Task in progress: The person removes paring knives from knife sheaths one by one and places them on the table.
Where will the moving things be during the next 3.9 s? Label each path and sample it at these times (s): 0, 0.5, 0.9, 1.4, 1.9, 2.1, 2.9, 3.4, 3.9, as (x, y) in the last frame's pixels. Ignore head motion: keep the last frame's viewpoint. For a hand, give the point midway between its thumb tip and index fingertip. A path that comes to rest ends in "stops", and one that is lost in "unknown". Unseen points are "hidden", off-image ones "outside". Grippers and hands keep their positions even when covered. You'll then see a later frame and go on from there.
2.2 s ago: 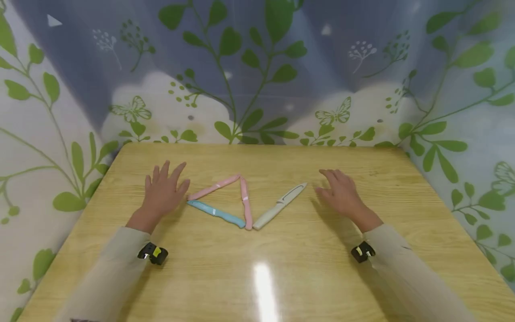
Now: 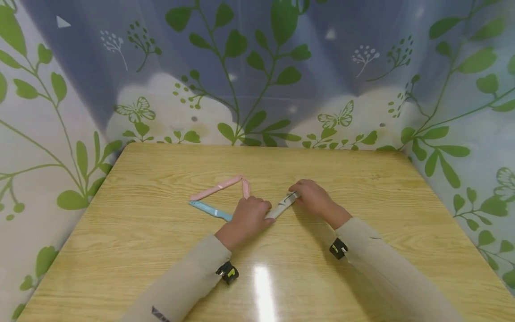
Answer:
cream-handled paring knife: (275, 213) (275, 212) (276, 213) (278, 214) (278, 204) (276, 199) (277, 190) (270, 187) (272, 189)
cream knife sheath: (290, 199) (289, 200) (289, 200) (291, 200) (291, 192) (288, 186) (289, 164) (267, 157) (269, 160)
left hand: (271, 214) (272, 216) (272, 218) (275, 217) (275, 206) (274, 201) stops
right hand: (291, 194) (288, 196) (289, 196) (293, 196) (292, 188) (291, 181) (296, 165) (276, 182) (271, 188)

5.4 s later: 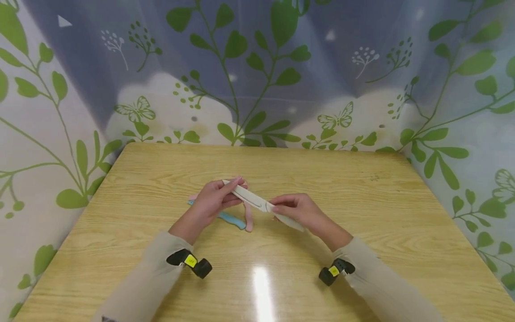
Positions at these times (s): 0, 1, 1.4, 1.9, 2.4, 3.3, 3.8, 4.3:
cream-handled paring knife: (272, 209) (268, 194) (270, 187) (271, 190) (271, 209) (270, 224) (271, 216) (271, 214)
cream knife sheath: (248, 196) (238, 194) (241, 187) (244, 192) (245, 213) (246, 226) (248, 218) (248, 215)
left hand: (242, 181) (225, 188) (228, 182) (234, 187) (239, 208) (247, 221) (245, 213) (246, 209)
right hand: (271, 204) (283, 191) (285, 184) (285, 187) (281, 205) (272, 221) (275, 213) (277, 211)

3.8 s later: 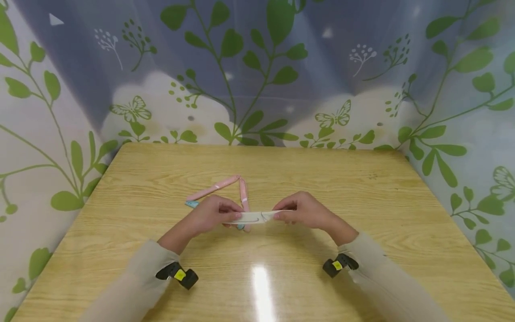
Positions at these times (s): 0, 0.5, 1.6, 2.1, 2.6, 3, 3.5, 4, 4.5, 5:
cream-handled paring knife: (269, 216) (268, 213) (291, 202) (295, 196) (300, 188) (308, 186) (318, 184) (315, 189) (317, 194) (321, 199)
cream knife sheath: (245, 218) (245, 215) (228, 206) (234, 203) (244, 201) (256, 201) (268, 200) (277, 204) (286, 199) (297, 207)
left hand: (243, 213) (243, 209) (223, 202) (228, 201) (240, 198) (250, 198) (259, 202) (272, 202) (279, 197) (292, 204)
right hand: (273, 213) (275, 210) (299, 200) (302, 197) (305, 190) (310, 186) (311, 189) (307, 194) (310, 197) (314, 201)

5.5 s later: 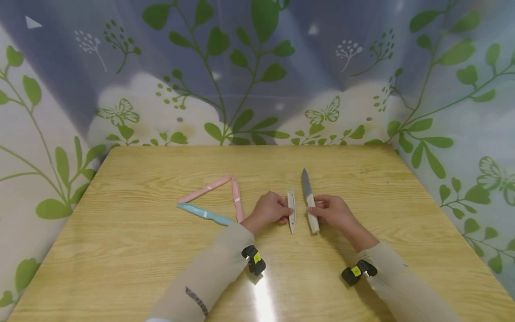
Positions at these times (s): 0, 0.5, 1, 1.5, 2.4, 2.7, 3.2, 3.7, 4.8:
cream-handled paring knife: (310, 199) (306, 201) (303, 203) (301, 204) (297, 202) stops
left hand: (289, 210) (289, 215) (289, 215) (289, 213) (251, 180) (240, 179) (234, 187) (234, 191) (239, 190)
right hand: (307, 201) (306, 203) (307, 205) (308, 198) (286, 187) (271, 190) (249, 200) (242, 211) (246, 215)

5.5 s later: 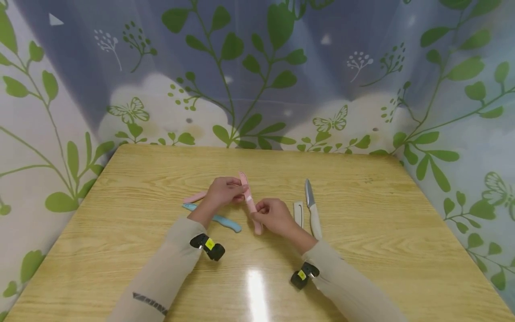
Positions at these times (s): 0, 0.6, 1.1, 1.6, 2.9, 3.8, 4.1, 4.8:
pink paring knife with sheath: (250, 202) (254, 206) (255, 206) (259, 207) (259, 199) (265, 206) (266, 207) (265, 212)
left hand: (247, 185) (254, 186) (257, 185) (259, 186) (246, 184) (245, 204) (247, 206) (248, 207)
right hand: (254, 212) (254, 217) (253, 219) (255, 222) (272, 209) (278, 207) stops

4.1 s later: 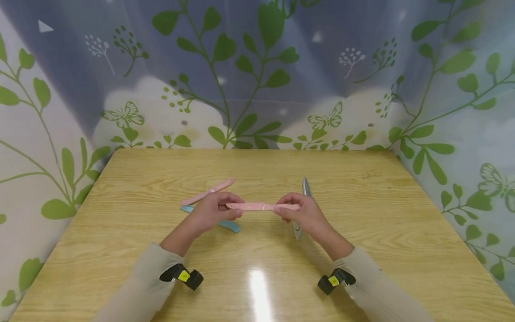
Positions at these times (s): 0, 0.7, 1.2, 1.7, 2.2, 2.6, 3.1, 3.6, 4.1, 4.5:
pink paring knife with sheath: (262, 207) (261, 211) (258, 217) (255, 228) (257, 229) (259, 229) stops
left hand: (244, 206) (245, 207) (246, 212) (247, 225) stops
right hand: (276, 206) (276, 207) (270, 214) (264, 223) (266, 225) (268, 224) (269, 224) (271, 223) stops

